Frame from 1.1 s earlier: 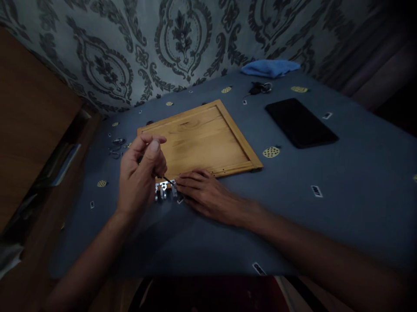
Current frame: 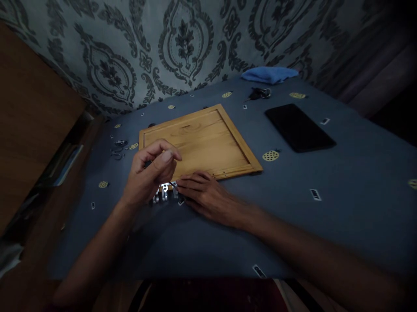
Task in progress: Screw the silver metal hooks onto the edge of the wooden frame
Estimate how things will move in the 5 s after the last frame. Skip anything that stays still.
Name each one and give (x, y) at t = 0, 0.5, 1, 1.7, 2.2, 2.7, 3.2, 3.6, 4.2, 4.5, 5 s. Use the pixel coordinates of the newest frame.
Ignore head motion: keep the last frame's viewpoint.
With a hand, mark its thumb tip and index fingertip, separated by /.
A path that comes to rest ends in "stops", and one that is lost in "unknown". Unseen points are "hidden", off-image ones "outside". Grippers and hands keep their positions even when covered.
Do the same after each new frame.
left hand: (179, 149)/(180, 160) (172, 144)/(175, 154) (174, 165)/(166, 154) (162, 162)/(162, 147) (173, 138)/(175, 146) (168, 140)/(173, 150) (174, 143)/(177, 155) (174, 136)/(174, 150) (169, 128)/(169, 151) (162, 131)/(164, 146) (169, 132)/(168, 146)

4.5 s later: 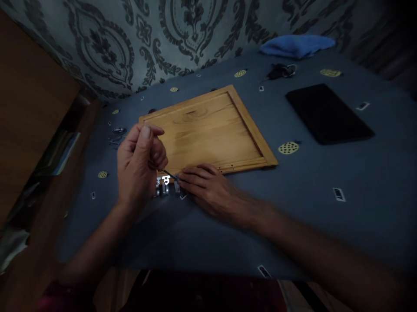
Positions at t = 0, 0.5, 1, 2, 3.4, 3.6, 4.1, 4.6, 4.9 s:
yellow-handled screwdriver: (162, 169) (164, 168) (168, 174) (168, 173) (167, 171) (171, 172) (164, 164) (169, 171) (168, 172)
left hand: (159, 116)/(163, 136) (169, 117)/(168, 136) (171, 123)/(170, 146) (159, 124)/(164, 140) (172, 127)/(173, 139) (179, 123)/(180, 137) (173, 119)/(173, 132) (174, 118)/(177, 139) (167, 111)/(170, 139)

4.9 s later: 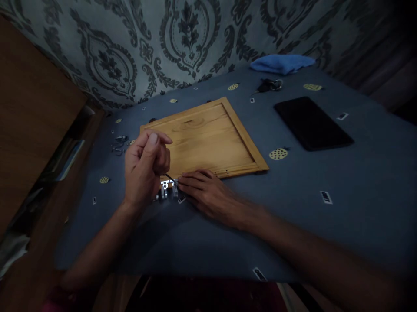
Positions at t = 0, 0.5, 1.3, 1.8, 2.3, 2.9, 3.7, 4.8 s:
yellow-handled screwdriver: (166, 174) (169, 175) (156, 179) (156, 171) (156, 171) (152, 169) (157, 172) (152, 170)
left hand: (164, 124)/(167, 146) (180, 134)/(179, 145) (163, 184)/(170, 160) (166, 169)/(158, 159) (167, 169)/(165, 157) (159, 168)/(157, 149) (164, 174)/(169, 157) (156, 170)/(154, 158)

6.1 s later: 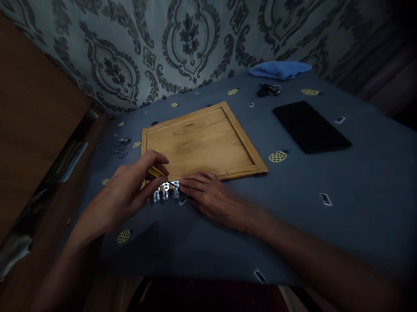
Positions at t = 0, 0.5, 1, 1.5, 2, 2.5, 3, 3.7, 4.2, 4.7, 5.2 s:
yellow-handled screwdriver: (160, 175) (161, 177) (161, 182) (160, 178) (159, 173) (160, 172) (159, 171) (157, 171) (146, 165) (144, 168) (149, 170)
left hand: (166, 175)/(168, 167) (166, 178)/(171, 168) (168, 186)/(176, 179) (163, 180)/(172, 166) (169, 170)/(167, 160) (165, 173)/(165, 162) (159, 170)/(161, 157) (157, 171)/(161, 157) (148, 156)/(145, 154) (145, 163)/(146, 154) (149, 167)/(152, 156)
right hand: (188, 197)/(176, 189) (187, 196)/(176, 189) (187, 196)/(175, 191) (187, 197)/(175, 191) (187, 197)/(176, 190) (187, 197)/(176, 190) (188, 197)/(175, 190) (188, 195)/(176, 190) (193, 184)/(183, 182) (188, 197)/(173, 188) (188, 198)/(174, 189)

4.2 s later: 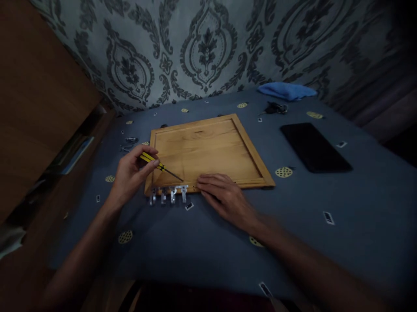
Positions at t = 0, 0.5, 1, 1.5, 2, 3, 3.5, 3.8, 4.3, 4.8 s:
yellow-handled screwdriver: (160, 166) (159, 170) (164, 172) (173, 172) (175, 171) (174, 167) (172, 171) stops
left hand: (163, 158)/(158, 155) (161, 165)/(162, 156) (164, 169)/(169, 158) (176, 171)/(183, 169) (178, 169)/(183, 166) (171, 158)/(168, 158) (125, 147)/(127, 148) (125, 148)/(126, 149) (126, 147)/(125, 148) (123, 148)/(120, 145)
right hand: (202, 190)/(192, 187) (196, 202)/(182, 192) (195, 204)/(182, 193) (195, 204)/(183, 194) (195, 205)/(183, 194) (205, 184)/(196, 180) (208, 183)/(197, 178) stops

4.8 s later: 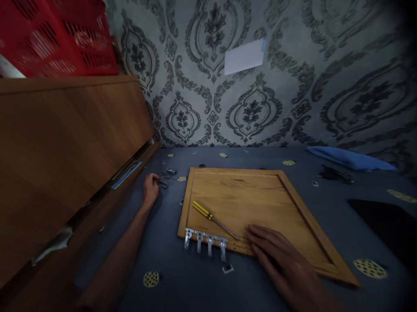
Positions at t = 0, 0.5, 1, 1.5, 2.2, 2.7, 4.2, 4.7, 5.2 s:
yellow-handled screwdriver: (212, 218) (212, 218) (212, 218) (211, 217) (212, 199) (210, 203) stops
silver metal hook: (161, 183) (159, 180) (165, 183) (170, 187) (179, 196) (181, 199) (198, 216) (234, 233) (228, 248)
left hand: (162, 176)/(159, 172) (161, 179)/(159, 180) (164, 181)/(164, 179) (169, 186)/(169, 183) (177, 194)/(175, 191) (181, 194)/(179, 192) (189, 202)/(187, 203) (205, 216)/(208, 215) (226, 274)/(234, 242)
right hand: (255, 246)/(242, 236) (257, 242)/(246, 235) (264, 238)/(253, 229) (234, 233)/(224, 229) (220, 202)/(215, 201) (184, 204)/(182, 204) (199, 221)/(206, 225) (229, 235)/(240, 249) (222, 254)/(232, 265)

